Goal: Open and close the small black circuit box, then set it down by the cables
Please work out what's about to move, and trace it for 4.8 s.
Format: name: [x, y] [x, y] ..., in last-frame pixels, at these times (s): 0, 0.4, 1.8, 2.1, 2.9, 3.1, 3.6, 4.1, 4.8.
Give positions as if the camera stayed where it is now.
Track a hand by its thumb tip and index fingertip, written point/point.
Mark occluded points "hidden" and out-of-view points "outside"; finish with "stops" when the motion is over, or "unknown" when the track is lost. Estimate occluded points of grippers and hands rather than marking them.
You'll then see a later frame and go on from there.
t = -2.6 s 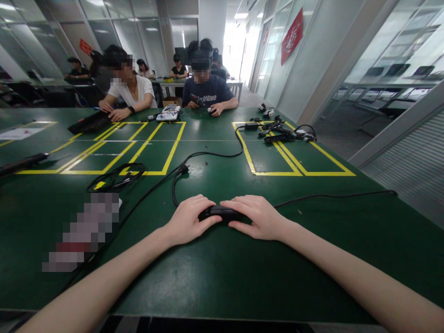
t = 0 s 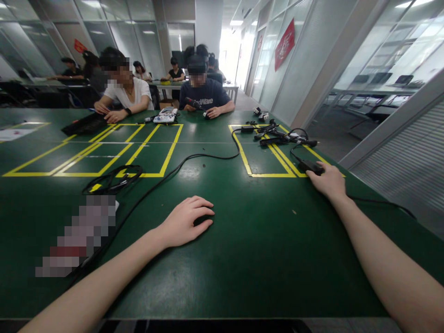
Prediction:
small black circuit box with power cord: hidden hidden hidden [265, 177] [225, 217] [225, 217] [223, 216] [221, 214] [221, 209]
left hand: [211, 221]/[215, 219] [211, 222]/[216, 219] [212, 222]/[215, 218] [211, 221]/[217, 216] [214, 223]/[223, 205] [214, 224]/[223, 205] [209, 212]/[215, 209] [208, 211]/[213, 204] [208, 207]/[212, 201]

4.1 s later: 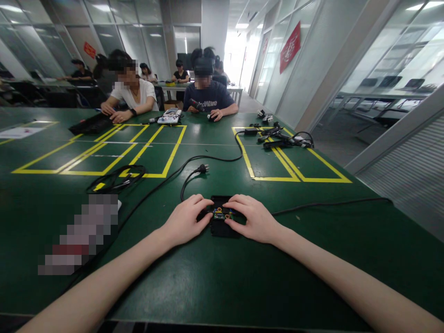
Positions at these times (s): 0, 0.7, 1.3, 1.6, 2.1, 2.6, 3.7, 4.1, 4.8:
left hand: [210, 213]/[214, 207] [209, 209]/[214, 203] [210, 208]/[212, 208] [208, 211]/[213, 212] [207, 221]/[210, 223] [208, 217]/[212, 217] [209, 212]/[213, 215] [210, 214]/[213, 216] [214, 222]/[216, 204]
right hand: [227, 219]/[221, 210] [233, 214]/[229, 202] [241, 208]/[245, 211] [244, 213]/[248, 215] [244, 223]/[246, 224] [242, 216]/[238, 216] [240, 214]/[238, 218] [238, 215]/[240, 220] [233, 204]/[230, 197]

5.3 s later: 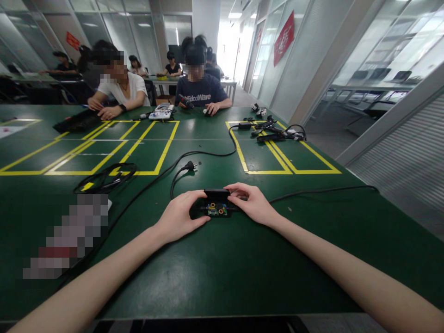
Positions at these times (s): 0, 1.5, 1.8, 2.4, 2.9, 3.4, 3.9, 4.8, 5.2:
small black circuit box with power cord: [218, 206] [217, 207] [217, 207] [217, 209] [217, 211] [218, 213] [220, 215] [217, 210] [215, 211]
left hand: [206, 217]/[208, 198] [206, 216]/[207, 201] [207, 216]/[208, 205] [210, 215]/[213, 204] [213, 218]/[214, 207] [216, 221]/[218, 206] [216, 221]/[218, 209] [216, 218]/[215, 205] [216, 217]/[214, 209]
right hand: [228, 198]/[221, 191] [227, 216]/[218, 204] [227, 217]/[217, 204] [221, 215]/[215, 206] [220, 218]/[214, 208] [219, 222]/[216, 208] [218, 225]/[218, 210] [221, 221]/[215, 204] [222, 218]/[214, 205]

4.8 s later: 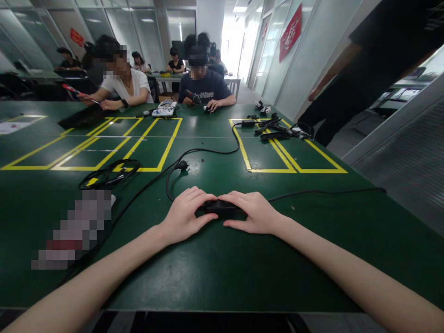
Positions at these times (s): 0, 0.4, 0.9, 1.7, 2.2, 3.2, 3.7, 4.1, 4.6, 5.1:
small black circuit box with power cord: [219, 207] [217, 209] [221, 211] [218, 209] [219, 211] [308, 138] [308, 159] [297, 164] [303, 164] [306, 163]
left hand: [218, 215]/[217, 203] [218, 214]/[216, 206] [213, 218]/[224, 201] [217, 216]/[218, 203] [220, 218]/[217, 207] [219, 224]/[220, 216] stops
right hand: [223, 219]/[217, 201] [224, 215]/[216, 203] [224, 205]/[223, 204] [219, 219]/[218, 206] [220, 220]/[219, 208] [314, 138]/[309, 148] [303, 161]/[309, 160] [294, 168]/[297, 164] [299, 168]/[303, 162] [311, 161]/[312, 156]

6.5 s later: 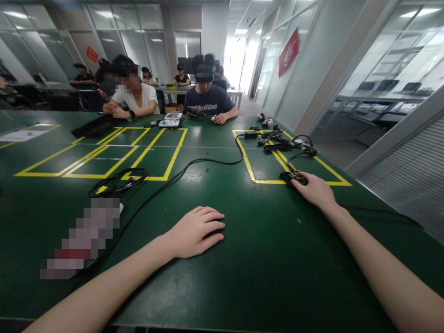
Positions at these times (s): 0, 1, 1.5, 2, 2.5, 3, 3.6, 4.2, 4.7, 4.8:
small black circuit box with power cord: [293, 179] [224, 230] [225, 228] [223, 222] [223, 219] [223, 221] [225, 232] [224, 221] stops
left hand: [223, 236]/[226, 229] [223, 245]/[228, 211] [216, 224]/[224, 213] [212, 218]/[218, 215] [212, 213]/[212, 214] [208, 217]/[208, 219] [204, 233]/[207, 233] [207, 221]/[210, 223] stops
right hand: [288, 179]/[291, 175] [227, 236]/[218, 223] [230, 231]/[220, 217] [227, 223]/[221, 213] [241, 220]/[240, 218] [242, 220]/[242, 223] [243, 230]/[239, 231] [240, 219]/[236, 220] [240, 221]/[236, 221] [240, 223]/[236, 222]

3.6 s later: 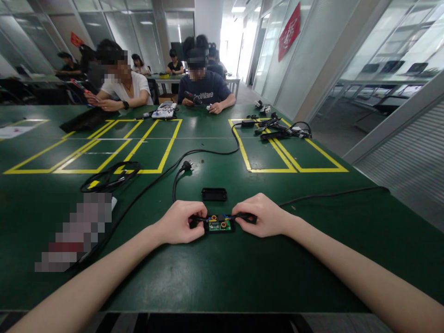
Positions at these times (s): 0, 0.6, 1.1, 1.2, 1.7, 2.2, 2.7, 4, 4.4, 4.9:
small black circuit box with power cord: [219, 222] [219, 211] stops
left hand: [199, 224]/[202, 224] [202, 212]/[205, 214] [202, 212]/[205, 213] [202, 211]/[205, 212] [202, 211]/[205, 214] [202, 209]/[204, 214] [202, 198]/[204, 198] [202, 192]/[207, 195] [213, 216]/[214, 204] [213, 217]/[214, 204]
right hand: [237, 220]/[234, 221] [235, 209]/[231, 210] [235, 211]/[231, 211] [235, 213]/[231, 213] [233, 211]/[229, 211] [234, 211]/[231, 214] [228, 198]/[226, 197] [233, 188]/[231, 199] [228, 207]/[227, 204] [227, 211]/[223, 199]

